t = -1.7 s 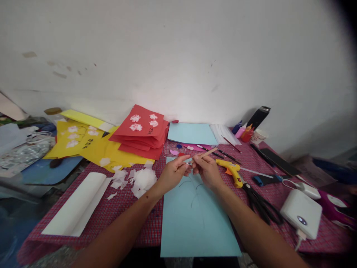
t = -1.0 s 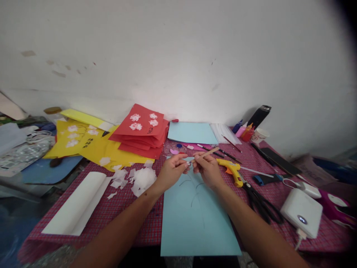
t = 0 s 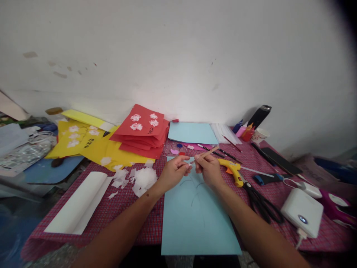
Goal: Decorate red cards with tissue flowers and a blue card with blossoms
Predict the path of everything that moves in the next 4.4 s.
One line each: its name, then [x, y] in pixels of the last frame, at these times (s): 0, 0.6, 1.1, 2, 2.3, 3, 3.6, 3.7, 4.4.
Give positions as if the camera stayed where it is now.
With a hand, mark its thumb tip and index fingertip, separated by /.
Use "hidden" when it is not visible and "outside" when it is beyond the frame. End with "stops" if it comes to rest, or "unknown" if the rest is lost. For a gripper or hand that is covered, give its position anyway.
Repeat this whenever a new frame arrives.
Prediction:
wooden pencil: [206, 154] [210, 152] [208, 153] [206, 154] [206, 155] [206, 156] [195, 173] [195, 173] [207, 164]
small white tissue piece: [190, 163] [173, 153] [173, 165] [174, 171] stops
small white tissue piece: hidden hidden hidden hidden hidden [155, 189] [159, 186] [162, 183] [189, 161]
left hand: [190, 166]/[190, 160] [174, 156]/[176, 150] [171, 166]/[174, 160] [146, 207]/[155, 197] [147, 205]/[155, 198] [155, 193]/[158, 194] [157, 183]/[160, 188] [162, 180]/[163, 187] [189, 161]/[189, 160]
right hand: [196, 156]/[198, 163] [203, 151]/[205, 157] [200, 153]/[203, 159] [198, 155]/[201, 160] [198, 155]/[199, 160] [199, 154]/[197, 159] [186, 174]/[182, 170] [185, 176]/[181, 170] [195, 161]/[197, 159]

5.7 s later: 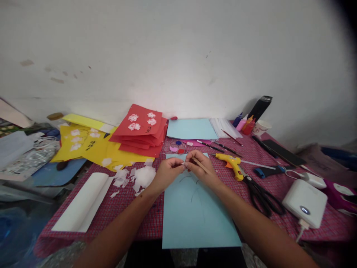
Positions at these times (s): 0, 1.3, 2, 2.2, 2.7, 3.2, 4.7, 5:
wooden pencil: [197, 164] [201, 160] [206, 163] [207, 159] [202, 161] [204, 159] [201, 154] [202, 154]
small white tissue piece: [185, 164] [172, 164] stops
small white tissue piece: hidden hidden [176, 161] [189, 154] [186, 159] [180, 154] [184, 156] [185, 157]
left hand: [185, 166]/[186, 165] [147, 198]/[150, 196] [174, 159]/[172, 162] [187, 154]/[185, 156] [188, 160]/[188, 160] [180, 153]/[180, 153] [184, 157]/[186, 155] [185, 159]/[187, 156]
right hand: [186, 163]/[189, 160] [191, 158]/[191, 155] [194, 155]/[189, 153] [194, 157]/[192, 151] [191, 158]/[191, 154] [192, 155]/[189, 158] [190, 156]/[189, 154] [191, 154]/[190, 159]

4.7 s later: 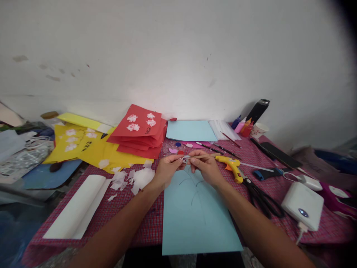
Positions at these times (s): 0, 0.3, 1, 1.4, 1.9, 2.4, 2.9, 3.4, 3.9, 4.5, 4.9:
wooden pencil: [202, 156] [203, 156] [204, 152] [203, 151] [203, 152] [205, 152] [212, 149] [208, 151] [206, 151] stops
small white tissue piece: [185, 159] [186, 159] [189, 162] [188, 162] [190, 162] [190, 163] [176, 151] [169, 165] stops
left hand: [185, 160]/[186, 157] [186, 162]/[187, 158] [188, 164]/[192, 165] [188, 163]/[192, 163] [188, 164]/[191, 163] [190, 165]/[192, 164] [176, 153]/[178, 151] [167, 163]/[172, 160] [156, 180]/[157, 182] [149, 202]/[147, 198] [153, 209]/[151, 201]
right hand: [191, 158]/[190, 157] [192, 156]/[191, 162] [192, 156]/[191, 157] [192, 156]/[192, 160] [195, 154]/[194, 160] [197, 154]/[195, 158] [207, 147]/[205, 152] [202, 150]/[201, 155] [200, 151]/[200, 157] [198, 152]/[197, 159] [197, 153]/[197, 160]

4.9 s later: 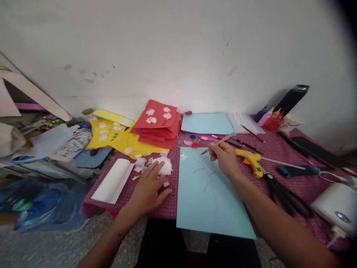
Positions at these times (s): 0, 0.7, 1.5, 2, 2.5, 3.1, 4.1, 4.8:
wooden pencil: [218, 143] [217, 144] [220, 144] [226, 150] [217, 147] [216, 149] [219, 145] [216, 145]
small white tissue piece: hidden hidden [173, 160] [205, 148] [196, 148] [194, 146] [200, 148] [200, 150]
left hand: [168, 190]/[167, 183] [157, 177]/[151, 178] [170, 162]/[169, 167] [202, 150]/[200, 152] [197, 147]/[196, 148] [195, 146]/[195, 147] [198, 149]/[199, 148] [199, 153]/[203, 155]
right hand: [211, 143]/[211, 150] [210, 144]/[211, 150] [212, 144]/[208, 143] [210, 147]/[213, 145] [210, 145]/[207, 140] [208, 147]/[201, 146] [209, 144]/[204, 146] [206, 146]/[205, 153]

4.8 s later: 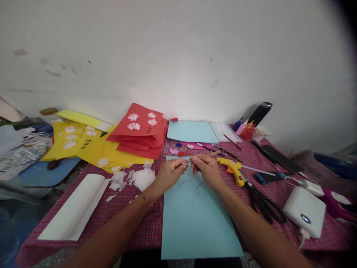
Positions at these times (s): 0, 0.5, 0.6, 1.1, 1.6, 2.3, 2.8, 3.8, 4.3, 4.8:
small white tissue piece: [187, 162] [188, 163] [189, 163] [188, 163] [189, 164] [188, 164] [189, 165] [189, 166] [189, 167] [171, 154]
left hand: [187, 166]/[191, 167] [186, 165]/[191, 167] [186, 166]/[191, 166] [186, 165]/[189, 168] [187, 167]/[191, 165] [187, 167]/[190, 155] [188, 168]/[192, 157] [187, 168]/[190, 157] [188, 169]/[191, 159] [171, 155]/[174, 146]
right hand: [194, 158]/[193, 166] [195, 157]/[194, 160] [195, 157]/[194, 163] [195, 158]/[193, 157] [195, 157]/[195, 161] [196, 155]/[194, 163] [198, 154]/[196, 161] [195, 155]/[194, 163] [198, 154]/[196, 162] [204, 150]/[203, 157]

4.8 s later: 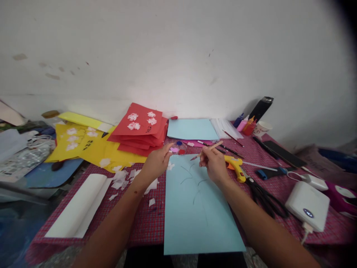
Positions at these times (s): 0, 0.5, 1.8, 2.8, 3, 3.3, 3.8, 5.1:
small white tissue piece: [171, 152] [175, 164] [175, 164] hidden hidden hidden hidden hidden
small white tissue piece: hidden hidden [153, 165] [179, 153] [180, 153] [182, 154] [183, 155] [189, 163]
left hand: [171, 153]/[173, 144] [170, 153]/[174, 152] [149, 168]/[148, 171] [185, 157]/[183, 154] [185, 157]/[183, 155] [185, 160]/[186, 155] [186, 158]/[186, 156] [189, 164]/[191, 164]
right hand: [204, 147]/[203, 154] [201, 148]/[201, 155] [198, 151]/[196, 157] [197, 153]/[193, 150] [196, 154]/[192, 151] [197, 152]/[194, 150] [197, 152]/[193, 151] [196, 158]/[193, 156]

